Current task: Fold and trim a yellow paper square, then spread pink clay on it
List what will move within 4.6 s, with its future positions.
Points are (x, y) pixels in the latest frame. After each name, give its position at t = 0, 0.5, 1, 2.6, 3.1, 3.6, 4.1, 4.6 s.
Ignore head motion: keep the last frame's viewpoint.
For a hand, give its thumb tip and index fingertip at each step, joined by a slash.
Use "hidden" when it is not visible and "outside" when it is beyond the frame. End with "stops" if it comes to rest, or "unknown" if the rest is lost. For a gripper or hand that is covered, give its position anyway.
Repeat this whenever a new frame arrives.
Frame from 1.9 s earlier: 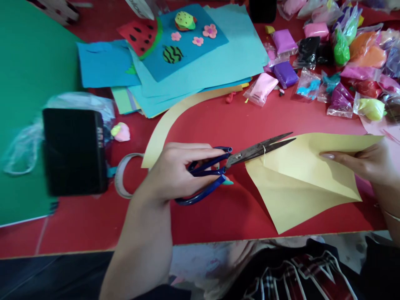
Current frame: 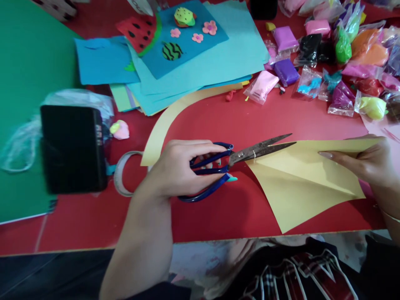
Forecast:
blue-handled scissors: (231, 159) (232, 160) (230, 160) (220, 145) (212, 110) (204, 115) stops
yellow paper square: (306, 179) (306, 179) (306, 178) (304, 178) (304, 174) (295, 179) (311, 204) (321, 280)
left hand: (232, 166)/(228, 154) (233, 170)/(229, 155) (231, 168)/(226, 155) (223, 155)/(218, 144) (218, 136)/(219, 116) (280, 169)/(277, 134) (287, 239)/(281, 190) (293, 295)/(291, 268)
right hand: (323, 156)/(323, 151) (323, 158)/(324, 150) (324, 158)/(326, 152) (320, 159)/(329, 167) (311, 150)/(310, 145) (290, 170)/(293, 137) (298, 186)/(287, 160) outside/(323, 269)

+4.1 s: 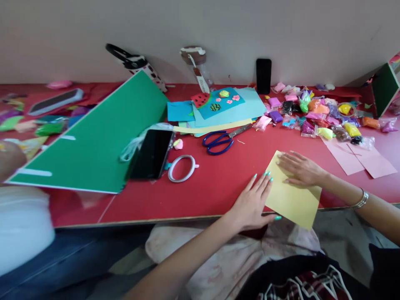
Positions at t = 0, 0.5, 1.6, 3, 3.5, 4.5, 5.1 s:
blue-handled scissors: (228, 137) (228, 137) (228, 137) (242, 155) (249, 163) stops
yellow paper square: (294, 191) (291, 206) (288, 187) (282, 192) (278, 186) stops
left hand: (278, 218)/(273, 183) (274, 202)/(275, 203) (277, 163)/(278, 152) (241, 163)/(240, 153) (246, 169)/(246, 160) (246, 167)/(247, 164) (245, 167)/(246, 164)
right hand: (285, 180)/(276, 163) (301, 217)/(297, 212) (280, 173)/(283, 149) (284, 168)/(283, 170) (281, 161)/(277, 163) stops

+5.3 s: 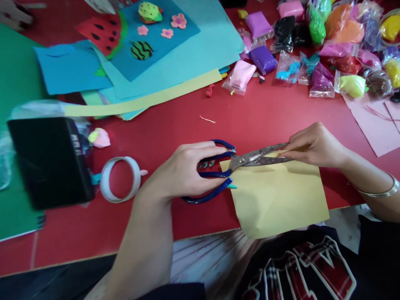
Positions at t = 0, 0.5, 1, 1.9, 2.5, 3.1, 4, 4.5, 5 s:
blue-handled scissors: (232, 163) (231, 162) (230, 163) (230, 164) (231, 164) (232, 165) (227, 160) stops
yellow paper square: (276, 193) (276, 193) (277, 194) (277, 190) (277, 192) (275, 190) (270, 185) stops
left hand: (228, 171)/(231, 153) (228, 171)/(231, 152) (228, 171)/(232, 154) (228, 170)/(231, 156) (230, 169)/(233, 153) (232, 172)/(235, 159) (228, 170)/(229, 156) (225, 167)/(229, 155) (226, 169)/(227, 161)
right hand: (279, 156)/(274, 156) (277, 155)/(280, 161) (279, 157)/(279, 162) (275, 156)/(281, 160) (275, 158)/(279, 164) (275, 157)/(276, 160) (276, 150)/(287, 153) (280, 144)/(285, 149) (279, 146)/(284, 149)

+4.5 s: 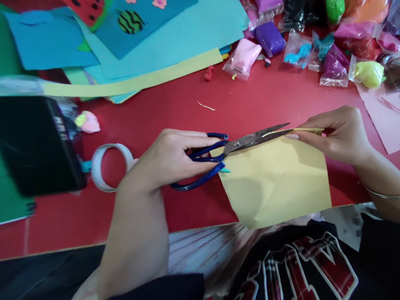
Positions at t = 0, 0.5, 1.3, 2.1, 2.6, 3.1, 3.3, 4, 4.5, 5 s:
blue-handled scissors: (226, 150) (225, 151) (229, 154) (209, 124) (194, 101) stops
yellow paper square: (275, 178) (276, 179) (277, 181) (274, 180) (282, 176) (280, 185) (281, 182) (278, 186) (282, 162) (295, 158)
right hand: (287, 136)/(292, 142) (287, 137)/(290, 142) (287, 140)/(285, 146) (283, 145)/(283, 145) (286, 132)/(295, 137) (304, 100)/(301, 126) (317, 90)/(299, 103) (302, 108)/(298, 123) (289, 109)/(281, 81) outside

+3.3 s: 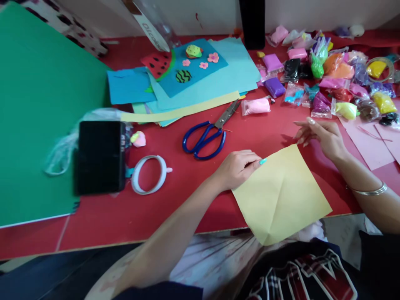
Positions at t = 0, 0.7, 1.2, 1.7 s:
yellow paper square: (281, 192) (279, 197) (282, 175) (293, 171)
left hand: (262, 160)/(261, 169) (262, 162)/(262, 168) (284, 172)/(279, 141) (303, 182)/(298, 150)
right hand: (304, 122)/(293, 129) (294, 134)/(294, 143) (286, 133)/(280, 116) (253, 29)/(266, 25)

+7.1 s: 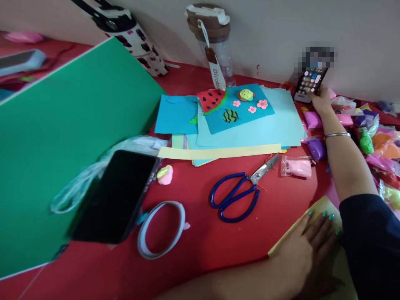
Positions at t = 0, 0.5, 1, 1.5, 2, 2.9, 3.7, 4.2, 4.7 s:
yellow paper square: (316, 249) (316, 249) (316, 249) (316, 249) (316, 249) (317, 261) outside stops
bag of light pink clay: (298, 167) (298, 167) (298, 167) (298, 167) (298, 167) (298, 167) (301, 167) (343, 244) (341, 242)
left hand: (346, 292)/(339, 232) (346, 291)/(340, 231) (346, 290)/(340, 232) (345, 290)/(339, 232) (346, 288)/(336, 231) (315, 271)/(317, 232) (298, 182)/(300, 165) (341, 264)/(364, 263) (331, 253)/(342, 255)
right hand: (307, 91)/(315, 81) (302, 96)/(299, 85) (303, 97)/(301, 92) (299, 98)/(301, 94) (346, 64)/(344, 44) (325, 271)/(370, 263) (344, 203)/(344, 183) (331, 247)/(335, 215) (340, 245)/(338, 219)

